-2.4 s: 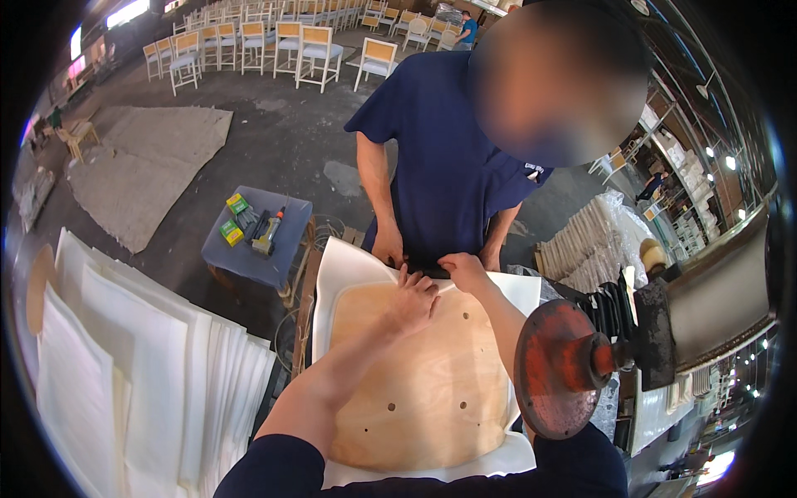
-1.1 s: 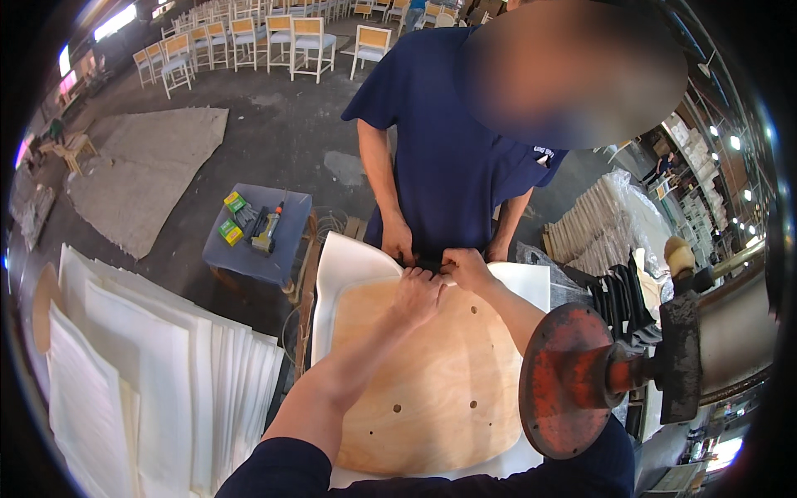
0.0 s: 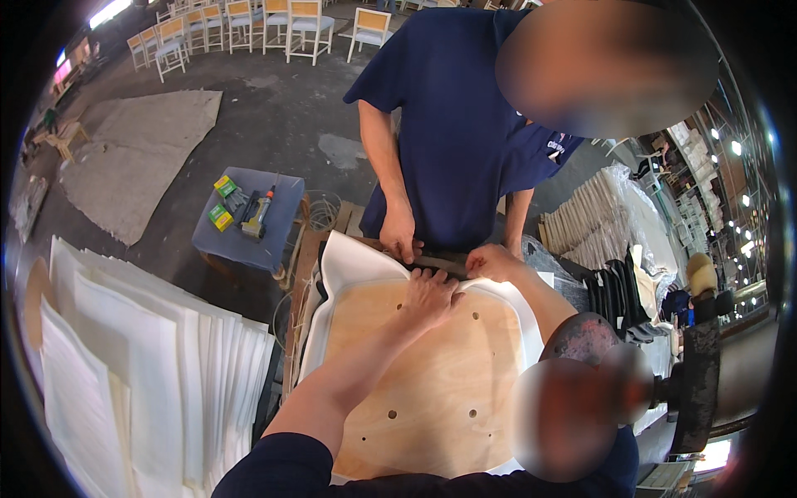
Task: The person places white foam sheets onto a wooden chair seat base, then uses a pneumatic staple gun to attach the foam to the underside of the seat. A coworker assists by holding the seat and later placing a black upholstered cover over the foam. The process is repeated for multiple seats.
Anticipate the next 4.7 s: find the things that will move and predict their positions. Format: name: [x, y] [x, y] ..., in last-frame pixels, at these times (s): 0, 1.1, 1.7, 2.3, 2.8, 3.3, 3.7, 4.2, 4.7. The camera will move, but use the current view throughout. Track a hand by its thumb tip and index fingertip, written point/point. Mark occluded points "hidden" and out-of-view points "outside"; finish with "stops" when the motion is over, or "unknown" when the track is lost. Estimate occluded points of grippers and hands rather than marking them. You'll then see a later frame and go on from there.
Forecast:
black upholstery cover: [441, 265] [432, 255] [435, 257] [442, 258] [438, 255] [427, 326] [415, 392] [397, 471] hidden
left hand: [462, 294]/[454, 288] [459, 285]/[454, 274] [460, 287]/[453, 278] [459, 286]/[453, 279] [457, 286]/[451, 277] [458, 290]/[466, 265] [398, 469]/[417, 450] [392, 466]/[393, 458] [337, 410]/[330, 395]
right hand: [466, 275]/[466, 271] [457, 267]/[457, 261] [458, 260]/[460, 257] [470, 263]/[471, 258] [468, 261]/[469, 254] [494, 283]/[497, 261] [446, 489]/[448, 474] [443, 469]/[446, 465] [520, 431]/[526, 420]

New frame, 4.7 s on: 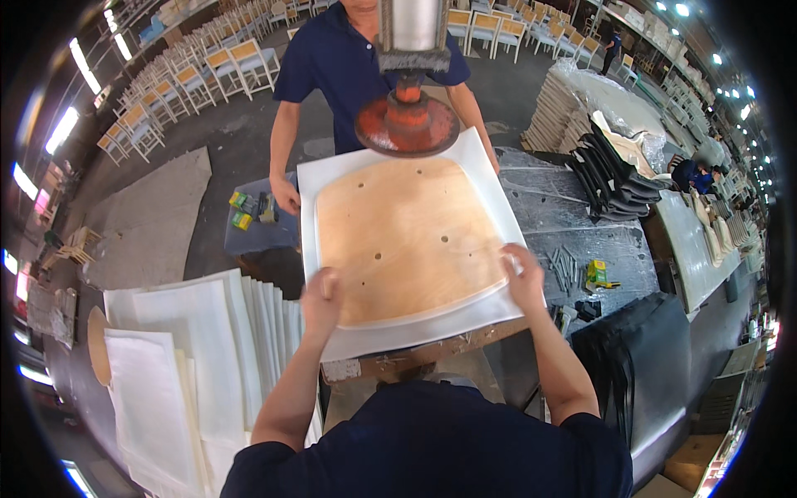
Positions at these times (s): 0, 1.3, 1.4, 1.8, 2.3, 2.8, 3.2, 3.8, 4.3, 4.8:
black upholstery cover: hidden [514, 219] [515, 219] [515, 214] [519, 218] [516, 212] [500, 215] [401, 253] stops
left hand: [338, 280]/[331, 272] [293, 288]/[300, 295] [289, 281]/[295, 286] [298, 280]/[302, 282] [303, 281]/[307, 282] [304, 271]/[307, 286] [306, 267]/[314, 280] [305, 276]/[303, 284] [316, 275]/[310, 289] [316, 278]/[308, 293]
right hand: [503, 258]/[504, 246] [519, 241]/[516, 248] [521, 236]/[515, 240] [499, 238]/[497, 237] [501, 240]/[501, 240] [497, 224]/[496, 229] [495, 228]/[502, 227] [491, 231]/[498, 237] [488, 233]/[500, 243] [485, 234]/[498, 243]

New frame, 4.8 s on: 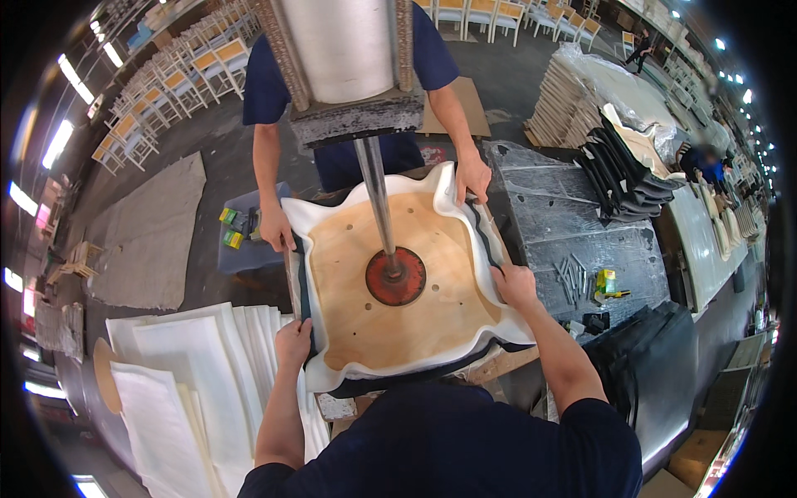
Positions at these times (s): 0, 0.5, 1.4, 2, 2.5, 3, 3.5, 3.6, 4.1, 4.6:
black upholstery cover: [401, 294] [396, 296] [396, 296] [413, 299] [424, 291] [424, 290] [410, 293] [410, 293] [403, 291] [403, 287]
gray pneumatic staple gun: [574, 339] [574, 339] [574, 339] [574, 339] [561, 340] [565, 347] [536, 398] [522, 398] [495, 370] [495, 359]
left hand: [310, 318]/[303, 332] [367, 293]/[355, 276] [372, 331]/[367, 301] [422, 394]/[427, 368] [419, 370]/[412, 363] [438, 361]/[428, 357] [455, 352]/[444, 348] [451, 358]/[440, 355] [449, 348]/[440, 341] [454, 339]/[448, 336]
right hand: [488, 267]/[502, 276] [431, 272]/[435, 258] [448, 299]/[456, 273] [561, 366]/[557, 366] [556, 345]/[569, 343] [569, 345]/[580, 338] [530, 399]/[534, 386] [514, 404]/[518, 386] [482, 377]/[486, 366] [475, 363]/[480, 350]

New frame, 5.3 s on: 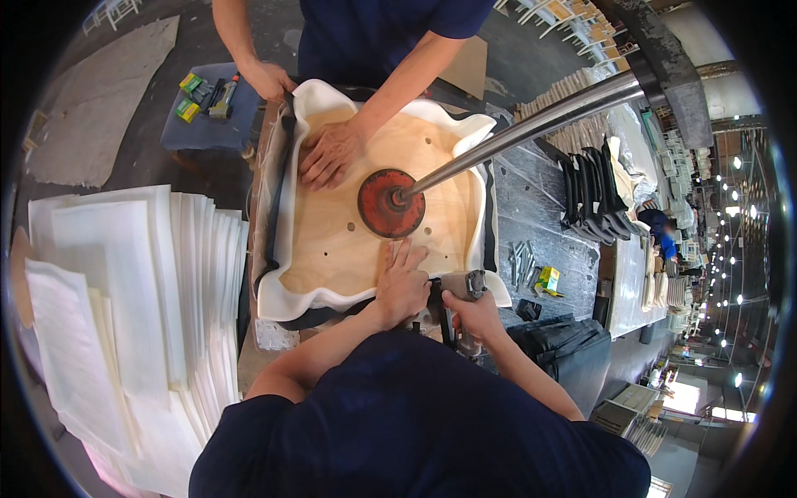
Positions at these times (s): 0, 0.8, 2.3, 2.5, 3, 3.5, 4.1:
gray pneumatic staple gun: [458, 298] [459, 291] [458, 305] [411, 320] [391, 313] [428, 337] [467, 292]
left hand: [429, 286]/[422, 284] [432, 281]/[425, 280] [363, 296]/[353, 294] [368, 294]/[358, 294] [369, 293]/[360, 295] [391, 292]/[385, 282] [432, 278]/[425, 272]
right hand: [444, 294]/[450, 302] [443, 289]/[452, 295] [436, 302]/[444, 294] [394, 317]/[404, 303] [375, 310]/[382, 307] [413, 326]/[425, 309] [452, 290]/[456, 291]

